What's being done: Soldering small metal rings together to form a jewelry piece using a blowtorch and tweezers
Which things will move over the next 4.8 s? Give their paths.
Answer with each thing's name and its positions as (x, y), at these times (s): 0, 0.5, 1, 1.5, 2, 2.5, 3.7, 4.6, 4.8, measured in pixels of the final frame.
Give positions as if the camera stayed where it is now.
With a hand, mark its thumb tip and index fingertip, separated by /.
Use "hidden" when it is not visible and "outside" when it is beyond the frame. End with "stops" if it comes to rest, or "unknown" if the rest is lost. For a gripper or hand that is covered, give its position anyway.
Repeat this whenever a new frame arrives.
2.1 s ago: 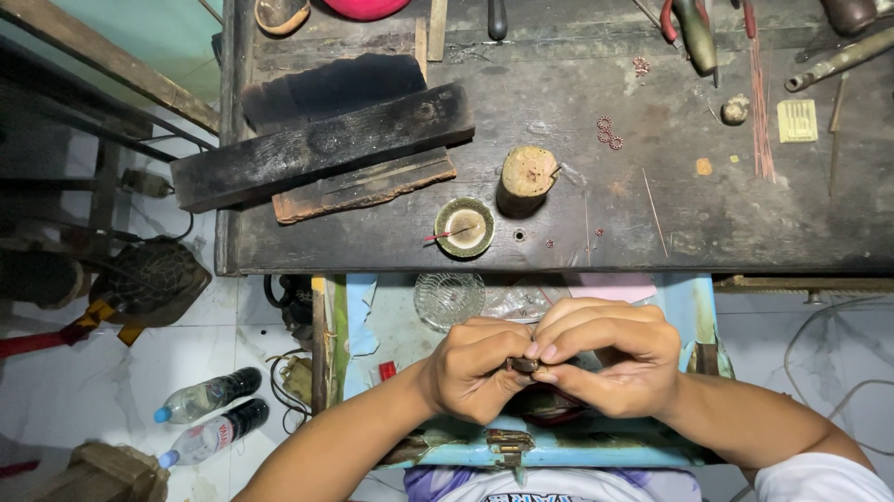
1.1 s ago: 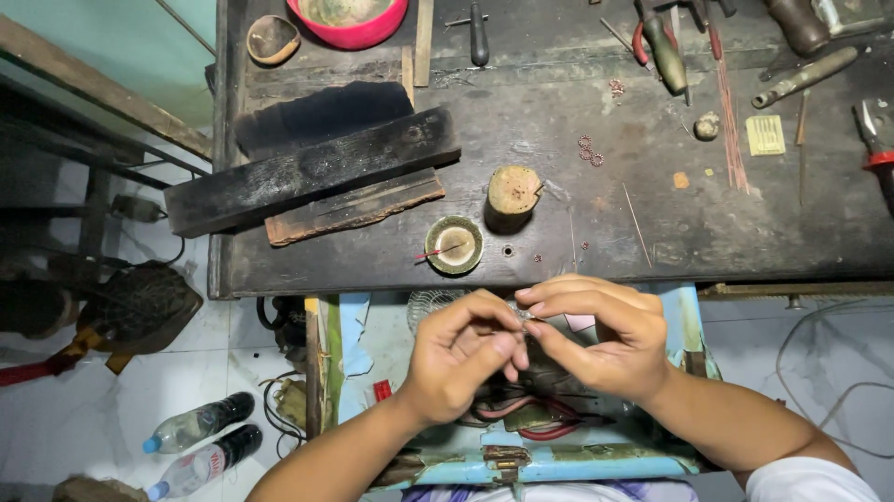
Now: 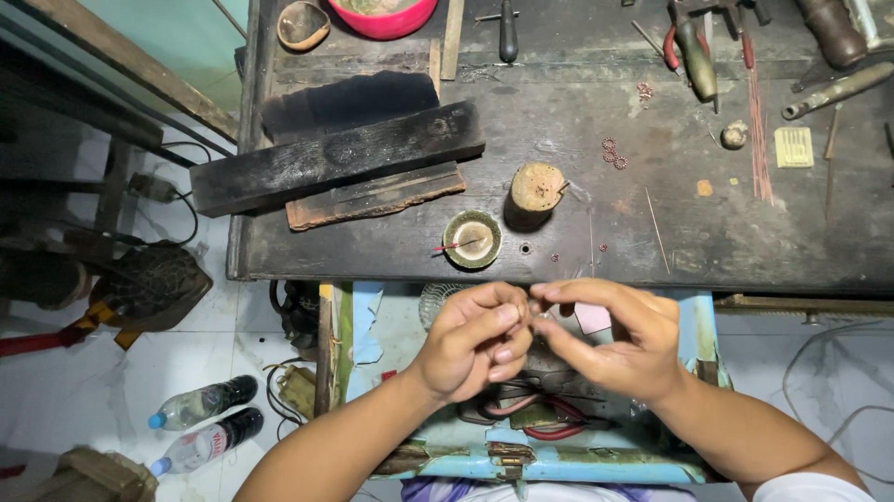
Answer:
small copper ring jewelry piece: (531, 308) (514, 290) (523, 314) (530, 321) (529, 323) (530, 326) stops
tiny copper ring: (555, 257) (557, 260) (533, 303) (532, 316) hidden hidden hidden hidden hidden
left hand: (514, 312)/(521, 316) (504, 291)/(507, 293) (517, 318)/(512, 323) (523, 323)/(517, 328) (522, 322)/(516, 329) (520, 327)/(514, 331) (522, 329)/(518, 330) (529, 338)/(520, 321) (529, 338)/(522, 322)
right hand: (538, 317)/(549, 298) (564, 265)/(552, 248) (541, 306)/(535, 296) (537, 316)/(538, 312) (538, 316)/(538, 316) (546, 321)/(542, 324) stops

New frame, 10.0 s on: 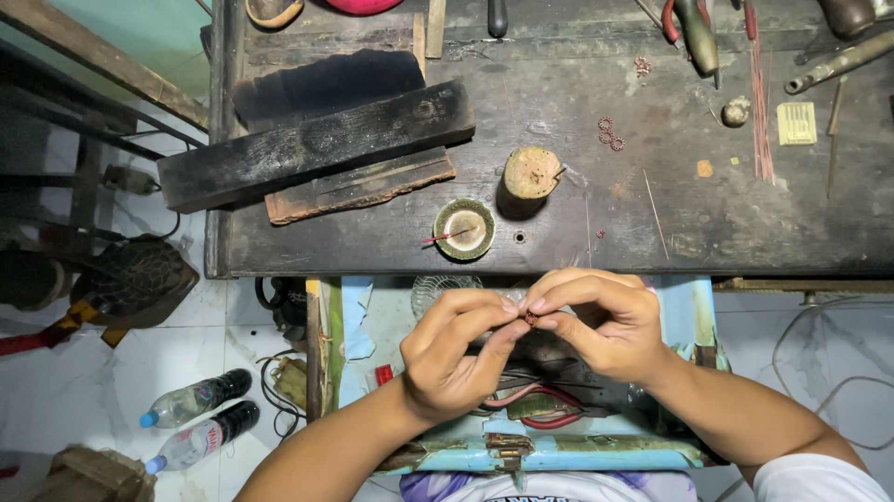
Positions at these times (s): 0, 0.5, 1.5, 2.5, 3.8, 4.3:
small copper ring jewelry piece: (531, 319) (529, 318) (531, 324) (532, 324) (552, 249) (536, 243)
left hand: (515, 323)/(507, 313) (513, 325)/(516, 311) (517, 328)/(515, 315) (522, 331)/(520, 315) (432, 254)/(419, 231) (423, 242)/(428, 234)
right hand: (540, 318)/(536, 309) (533, 324)/(537, 309) (539, 322)/(537, 313) (537, 328)/(540, 315) (557, 254)/(560, 237) (542, 247)/(545, 236)

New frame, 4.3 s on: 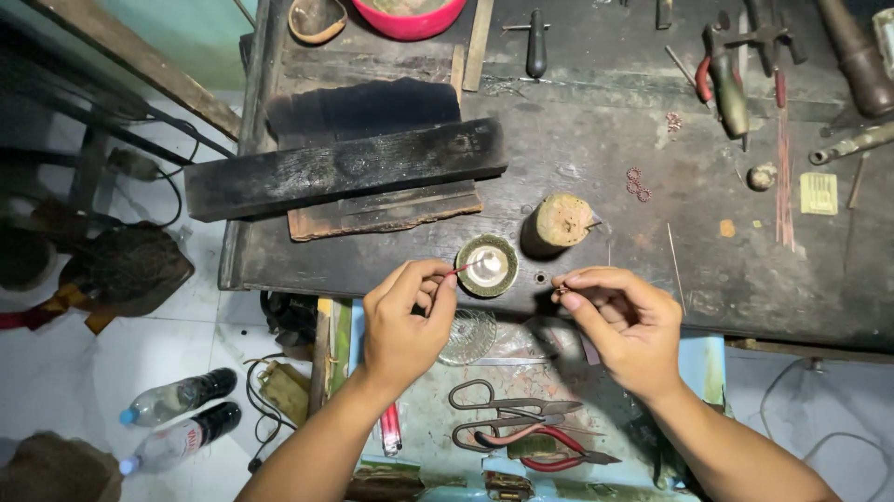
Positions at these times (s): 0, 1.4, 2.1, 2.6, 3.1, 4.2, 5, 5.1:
small copper ring jewelry piece: (560, 291) (540, 287) (538, 292) (534, 297) stops
thin red-handled flux applicator: (465, 266) (477, 273) (488, 289) (497, 295) stops
left hand: (446, 277)/(452, 271) (454, 280)/(458, 280) (461, 291)/(469, 290) (471, 299)/(475, 298) stops
right hand: (567, 295)/(571, 285) (546, 298)/(548, 287) (543, 301)/(548, 287) (537, 301)/(542, 294) (537, 302)/(541, 293) (535, 301)/(541, 297) stops

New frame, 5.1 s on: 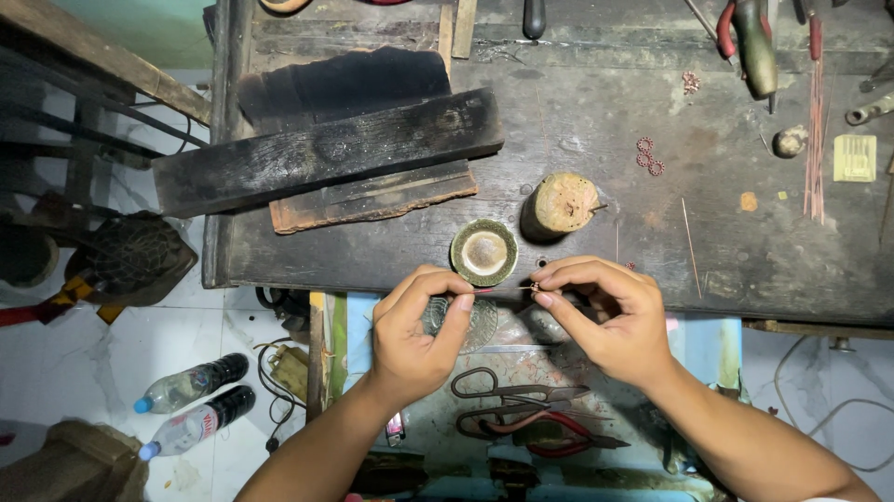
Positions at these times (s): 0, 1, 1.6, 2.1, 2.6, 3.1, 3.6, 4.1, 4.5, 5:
thin red-handled flux applicator: (493, 290) (491, 289) (471, 269) (473, 265) (475, 271) (493, 289) stops
left hand: (466, 291)/(470, 290) (461, 289)/(464, 288) (447, 277)/(452, 277) (448, 275)/(452, 275) (451, 277)/(455, 279) (466, 292)/(469, 291) stops

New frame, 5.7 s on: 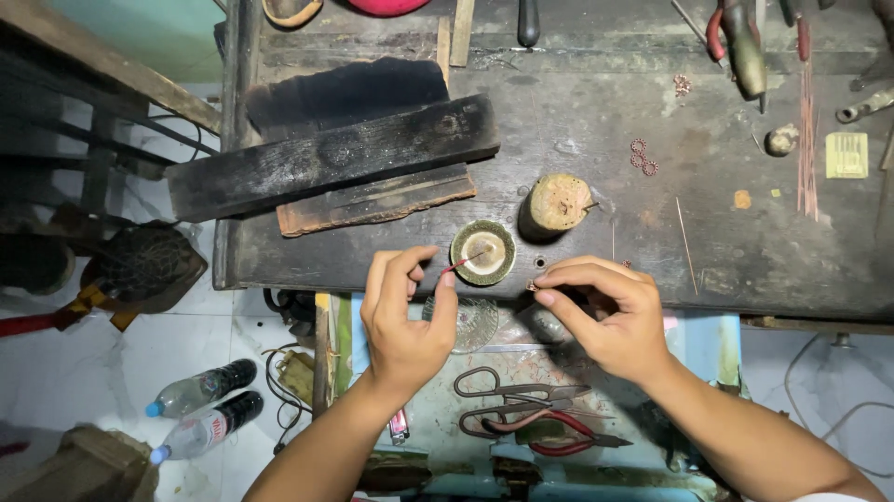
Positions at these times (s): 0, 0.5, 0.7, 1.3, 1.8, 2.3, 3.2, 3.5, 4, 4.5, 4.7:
small copper ring jewelry piece: (532, 286) (516, 307) (515, 310) (458, 268) hidden hidden hidden (416, 134) stops
light blue workbench drawer: (525, 389) (525, 389) (525, 389) (525, 389) (525, 389) (525, 389) (525, 389) (525, 389) (525, 389) (507, 348) (504, 341)
left hand: (443, 273)/(436, 253) (510, 327)/(512, 305) (510, 325)/(513, 308) (450, 285)/(452, 276) (402, 147)/(393, 142) (409, 137)/(404, 133) (412, 139)/(406, 135) (405, 140)/(401, 121) outside (212, 177)/(231, 174) (238, 186)/(247, 195)
right hand: (538, 291)/(540, 289) (524, 320)/(539, 294) (523, 322)/(540, 294) (535, 323)/(543, 295) (525, 345)/(522, 317) (514, 360)/(508, 326) (497, 384)/(485, 353) (476, 446)/(461, 408) (436, 472)/(447, 459) (449, 431)/(446, 383) (461, 404)/(452, 366)

